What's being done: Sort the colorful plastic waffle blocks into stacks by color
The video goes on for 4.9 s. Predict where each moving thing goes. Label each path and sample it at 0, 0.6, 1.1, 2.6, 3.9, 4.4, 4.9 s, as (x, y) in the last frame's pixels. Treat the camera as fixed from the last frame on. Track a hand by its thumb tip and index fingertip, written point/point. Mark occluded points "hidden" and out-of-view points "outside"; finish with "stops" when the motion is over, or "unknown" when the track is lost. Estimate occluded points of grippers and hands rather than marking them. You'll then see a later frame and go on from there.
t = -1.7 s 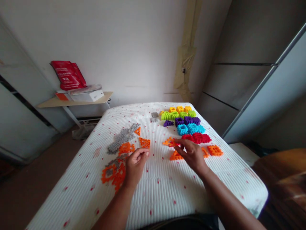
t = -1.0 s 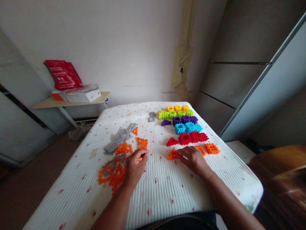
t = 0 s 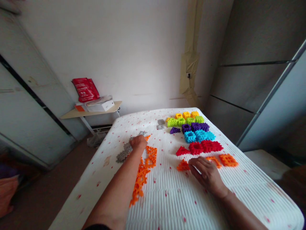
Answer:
orange triangular waffle block: (147, 137) (175, 171) (185, 165) stops
orange triangular waffle block: (152, 152) (152, 152) (152, 152) (155, 153) (156, 154) (172, 180) (180, 180)
left hand: (147, 140)/(143, 138) (170, 174)/(170, 175) (175, 170)/(178, 165) (154, 154)/(157, 150) (154, 154)/(155, 147) (172, 179)/(173, 159) (177, 175)/(176, 159)
right hand: (192, 166)/(189, 167) (187, 176)/(184, 169) (193, 167)/(191, 164) (192, 166)/(190, 162) (194, 165)/(190, 163) (185, 178)/(179, 176) (193, 179)/(189, 180)

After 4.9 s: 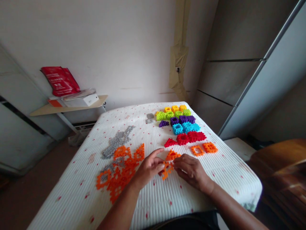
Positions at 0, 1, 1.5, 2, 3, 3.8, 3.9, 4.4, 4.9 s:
orange triangular waffle block: (167, 169) (172, 154) (172, 155) (172, 155) (172, 155) (172, 155) (172, 155) hidden hidden
orange triangular waffle block: (140, 151) (140, 151) (141, 150) (142, 145) (159, 152) (176, 143) (175, 147) (172, 155) (171, 154)
left hand: (164, 165)/(163, 150) (162, 170)/(168, 155) (143, 154)/(139, 150) (137, 147)/(138, 147) (162, 160)/(156, 146) (158, 159)/(162, 149) (159, 160)/(163, 154) (163, 162)/(167, 156) (163, 161)/(167, 159)
right hand: (178, 166)/(174, 168) (180, 156)/(179, 158) (182, 156)/(179, 155) (182, 156)/(179, 155) (166, 157)/(164, 150) (176, 148)/(176, 138) (179, 150)/(177, 140) (176, 155)/(173, 152) (175, 156)/(173, 154)

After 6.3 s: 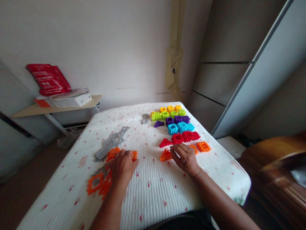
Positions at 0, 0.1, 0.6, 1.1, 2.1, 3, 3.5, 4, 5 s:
orange square lattice waffle block: (134, 155) (134, 155) (134, 155) (134, 155) (133, 153) (151, 155) (156, 161) (195, 147) (205, 146)
left hand: (136, 158)/(132, 155) (135, 158)/(133, 154) (136, 157)/(130, 155) (135, 159)/(127, 157) (134, 157)/(128, 158) (145, 162)/(146, 151) (149, 166)/(152, 154) (147, 162)/(147, 148) (147, 160)/(147, 150)
right hand: (173, 151)/(171, 152) (171, 152)/(170, 154) (170, 154)/(169, 155) (171, 155)/(168, 155) (171, 154)/(168, 155) (160, 162)/(153, 151) (162, 166)/(154, 156) (193, 149)/(188, 139) (209, 151)/(202, 139)

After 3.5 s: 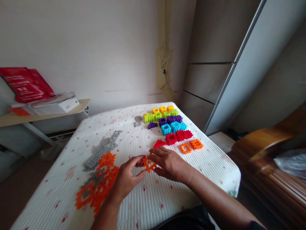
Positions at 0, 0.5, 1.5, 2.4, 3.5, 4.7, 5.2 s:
orange square lattice waffle block: (150, 164) (187, 146) (198, 143) (197, 144) (197, 144) (197, 144) hidden
orange square lattice waffle block: (107, 160) (107, 160) (107, 160) (107, 160) (107, 154) (173, 147) (200, 142)
left hand: (143, 169)/(145, 158) (141, 166)/(140, 151) (140, 164)/(140, 153) (104, 161)/(100, 169) (112, 156)/(104, 159) (144, 166)/(137, 149) (140, 162)/(133, 148)
right hand: (156, 168)/(148, 159) (186, 148)/(180, 139) (201, 148)/(194, 138) unknown

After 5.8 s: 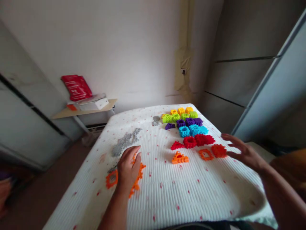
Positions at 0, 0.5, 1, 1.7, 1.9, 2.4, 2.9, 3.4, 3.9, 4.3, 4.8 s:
orange triangular waffle block: (133, 153) (133, 153) (133, 153) (138, 148) (151, 149) (170, 154) (177, 157) stops
left hand: (137, 155)/(138, 148) (122, 163)/(121, 157) (126, 155)/(133, 149) (134, 151)/(135, 149) (146, 151)/(146, 150) (167, 155)/(165, 154) (170, 164)/(172, 158) (170, 163)/(173, 161) (170, 162)/(173, 162) (171, 162)/(173, 161) (133, 161)/(137, 158)
right hand: (225, 150)/(222, 138) (203, 146)/(201, 143) (199, 149)/(196, 146) (197, 149)/(193, 146) (187, 154)/(183, 151) (179, 160)/(176, 154) (184, 160)/(182, 158) (184, 158)/(182, 157) (184, 158)/(182, 156) (183, 159)/(180, 155) (188, 157)/(186, 152)

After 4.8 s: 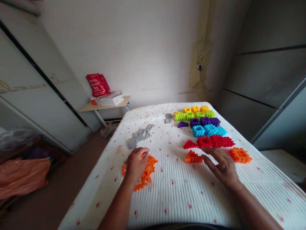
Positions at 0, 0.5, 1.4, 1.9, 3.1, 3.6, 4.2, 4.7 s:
orange triangular waffle block: hidden hidden hidden (152, 151) (184, 144) (188, 155) (192, 155) (193, 155)
left hand: (147, 154)/(151, 152) (135, 183)/(138, 171) (151, 146)/(149, 148) (153, 148)/(151, 150) (180, 157)/(179, 152) (182, 160)/(180, 160) (185, 156)/(184, 152) (185, 159)/(187, 157)
right hand: (205, 157)/(203, 152) (206, 158)/(203, 153) (206, 158)/(203, 154) (205, 161)/(201, 159) (190, 147)/(189, 148) (191, 154)/(188, 152) (199, 157)/(196, 155) (199, 158)/(196, 156)

